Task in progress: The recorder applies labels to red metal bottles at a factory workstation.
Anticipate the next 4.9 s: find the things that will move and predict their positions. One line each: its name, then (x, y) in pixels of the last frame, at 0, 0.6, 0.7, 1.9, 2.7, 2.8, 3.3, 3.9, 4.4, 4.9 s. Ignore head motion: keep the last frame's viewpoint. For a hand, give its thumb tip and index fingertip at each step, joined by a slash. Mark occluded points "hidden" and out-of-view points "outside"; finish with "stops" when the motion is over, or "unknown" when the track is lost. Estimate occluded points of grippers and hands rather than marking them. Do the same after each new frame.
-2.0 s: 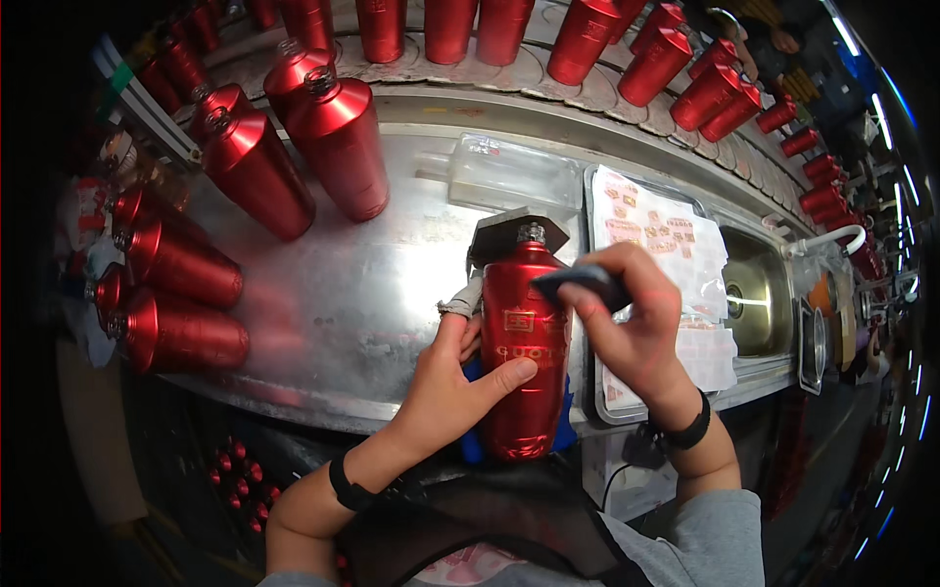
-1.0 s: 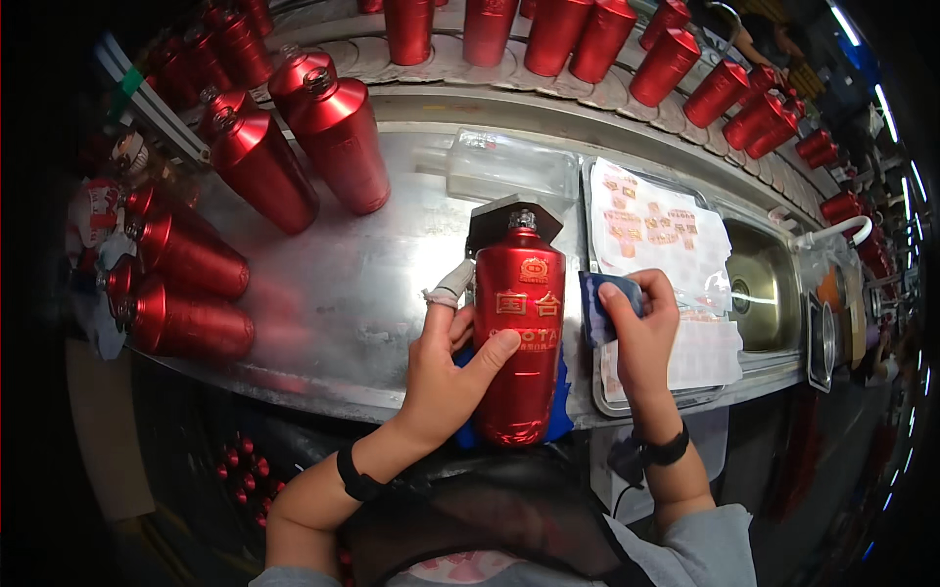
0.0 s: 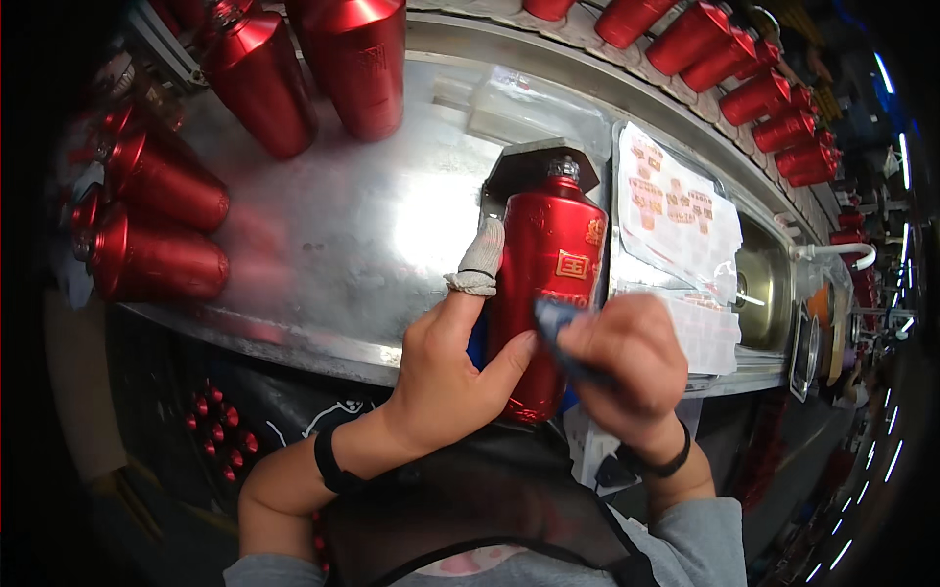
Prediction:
dark blue squeegee: (567, 338) (562, 356) (563, 387) (587, 371) hidden hidden hidden (582, 360) (558, 374) (671, 357)
left hand: (525, 340)/(488, 236) (522, 362)/(481, 247) (521, 361)/(481, 247) (544, 357)/(557, 309) (529, 335)/(544, 269) (544, 325)/(561, 266) (546, 333)/(551, 286) (521, 259)/(523, 216) (497, 313)/(504, 251) (559, 361)/(574, 319)
right hand: (584, 348)/(579, 318) (571, 380)/(574, 352) (564, 399)/(567, 373) (587, 322)/(582, 305) (562, 299)/(575, 306) (555, 302)/(572, 306) (547, 316)/(565, 308) (582, 301)/(585, 301) (563, 408)/(572, 396) (677, 317)/(679, 314)

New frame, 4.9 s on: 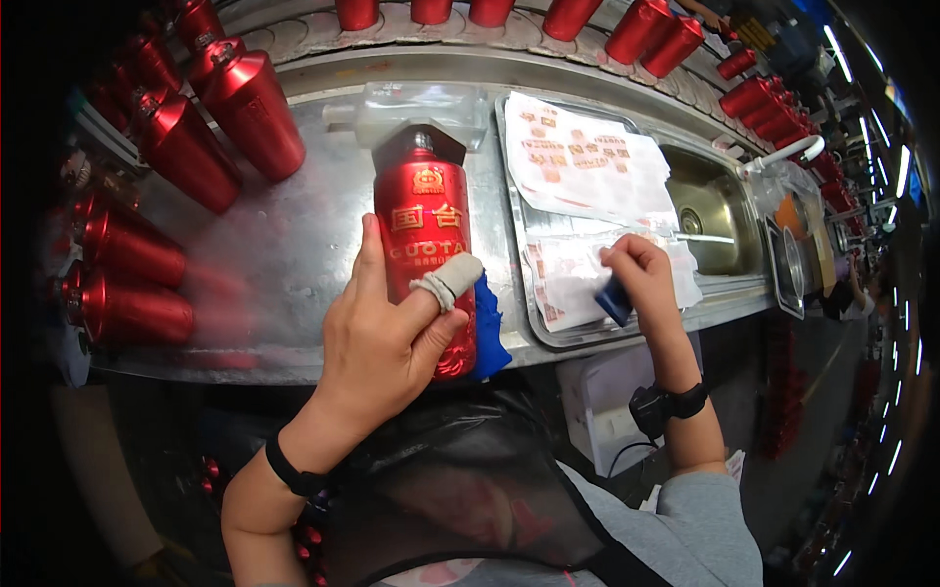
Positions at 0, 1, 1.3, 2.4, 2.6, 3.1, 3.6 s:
red metal bottle: (426, 252) (425, 261) (427, 262) (398, 265) (417, 262) (409, 260) (433, 260)
dark blue squeegee: (614, 299) hidden hidden hidden (688, 325) (699, 271) (708, 294)
small square gold label: hidden hidden hidden hidden (677, 276) (684, 237) (690, 244)
left hand: (459, 317)/(461, 272) (401, 327)/(392, 271) (395, 326)/(388, 272) (349, 305)/(345, 256) (365, 311)/(361, 264) (363, 309)/(360, 265) (416, 319)/(376, 239)
right hand: (605, 256)/(608, 254) (566, 302)/(573, 301) (584, 292)/(590, 291) (715, 305)/(718, 309) (684, 285)/(690, 288) (693, 238)/(699, 243) (700, 239)/(697, 237)

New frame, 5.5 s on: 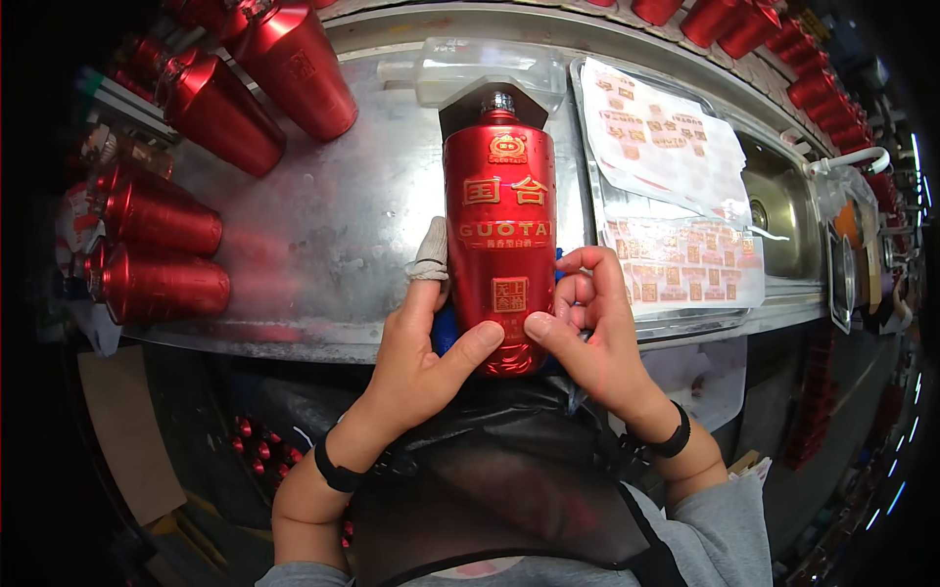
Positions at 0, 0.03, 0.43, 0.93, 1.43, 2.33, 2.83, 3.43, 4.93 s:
dark blue squeegee: (560, 266) (560, 265) (560, 264) hidden hidden hidden hidden (552, 304) (607, 292)
left hand: (499, 326)/(442, 221) (500, 325)/(443, 221) (500, 323)/(444, 220) (509, 328)/(448, 225) (504, 303)/(444, 211) (500, 284)/(453, 206) (499, 324)/(451, 225) (516, 335)/(452, 231) (487, 328)/(441, 239)
right hand: (522, 322)/(558, 265) (521, 322)/(558, 264) (515, 331)/(561, 267) (512, 286)/(562, 250) (516, 314)/(566, 253) (532, 282)/(558, 246) (526, 334)/(560, 262) (546, 304)/(557, 262) (598, 273)/(618, 263)

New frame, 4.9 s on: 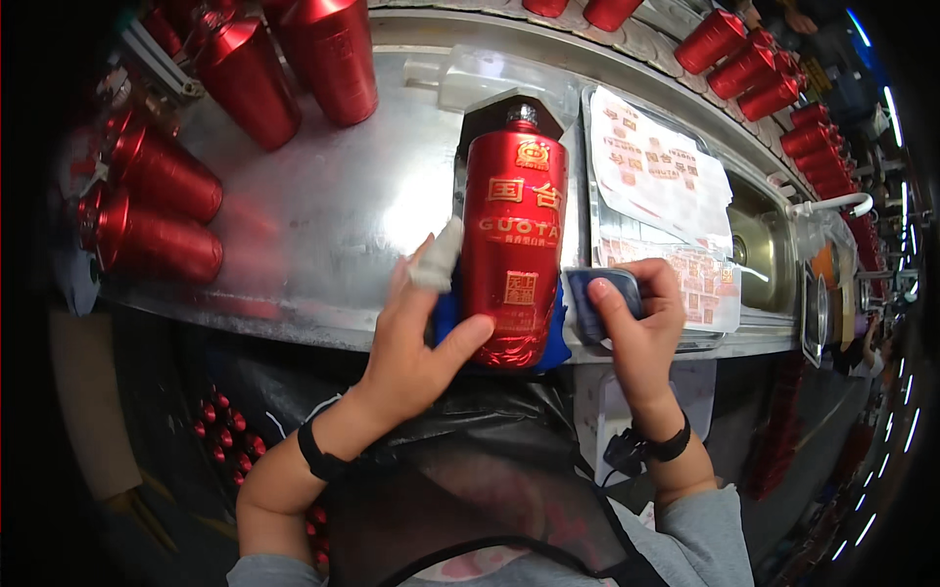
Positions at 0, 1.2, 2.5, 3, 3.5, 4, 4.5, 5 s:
red metal bottle: (514, 239) (519, 241) (511, 237) (415, 256) (224, 424) (262, 367) hidden hidden
red metal bottle: hidden hidden hidden hidden hidden hidden (216, 357) (200, 193)
dark blue squeegee: (602, 301) (590, 328) (613, 369) hidden hidden hidden hidden hidden
small square gold label: (520, 289) hidden (515, 282) (448, 314) hidden hidden hidden hidden
left hand: (489, 324)/(452, 235) (505, 318)/(502, 284) (508, 104)/(513, 140) (339, 121)/(360, 127) (210, 415)/(204, 422) (260, 362)/(255, 366) (223, 351)/(219, 357) (237, 182)/(178, 199)
right hand: (595, 283)/(614, 275) (588, 316)/(610, 306) (585, 338)/(596, 288) (487, 324)/(491, 250) (389, 247)/(340, 194) (440, 262)/(429, 192) (411, 287)/(406, 223) (485, 334)/(489, 267)

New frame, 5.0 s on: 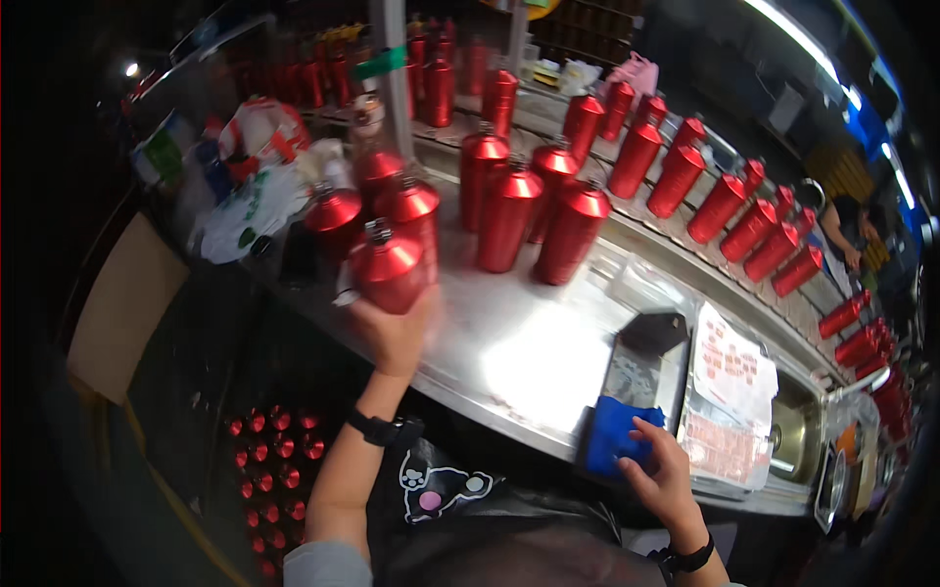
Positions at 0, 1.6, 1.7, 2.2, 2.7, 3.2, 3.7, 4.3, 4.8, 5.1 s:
red metal bottle: (389, 279) (658, 430) (658, 428) (653, 410) (641, 414) (639, 416) (660, 417) (665, 414) (659, 410) (655, 406)
dark blue squeegee: hidden hidden hidden hidden (753, 411) (757, 414) (774, 434) (724, 413) (718, 369) hidden
large gold brand label: hidden (754, 364) (754, 364) (754, 364) (751, 367) (755, 384) (768, 404) (695, 395) (682, 390) (681, 386)
left hand: (434, 290)/(358, 268) (683, 401)/(653, 381) (682, 399)/(653, 380) (658, 389)/(639, 363) (647, 402)/(627, 378) (647, 401)/(625, 386) (669, 425)/(645, 375) (669, 424)/(638, 351) (664, 406)/(633, 348) (659, 409)/(629, 348)
right hand: (623, 462)/(638, 420) (636, 499)/(685, 433) (637, 497)/(686, 431) (697, 434)/(705, 401) (759, 383)/(762, 379) (760, 388)/(762, 393) (778, 403)/(780, 403) (702, 378)/(704, 366) (697, 371)/(698, 361) (671, 417)/(677, 393)

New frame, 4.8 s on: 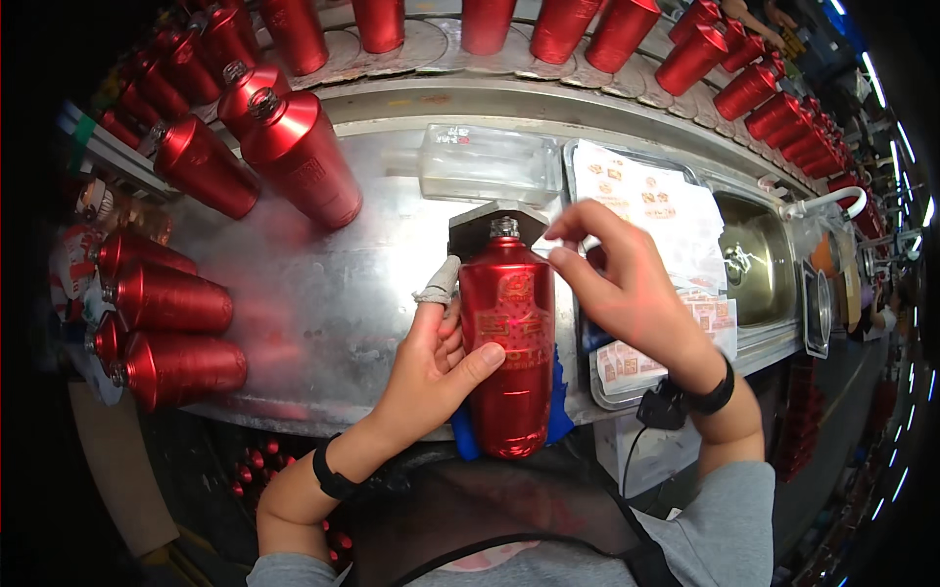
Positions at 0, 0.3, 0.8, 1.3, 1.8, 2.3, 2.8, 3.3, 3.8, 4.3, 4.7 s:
right hand: (553, 277)/(557, 259) (531, 352)/(552, 301) (532, 336)/(552, 292) (505, 292)/(542, 257) (511, 288)/(545, 258) (508, 283)/(544, 258) (513, 275)/(542, 255) (536, 290)/(545, 257) (528, 347)/(546, 282) (534, 305)/(536, 281) (525, 328)/(534, 289)

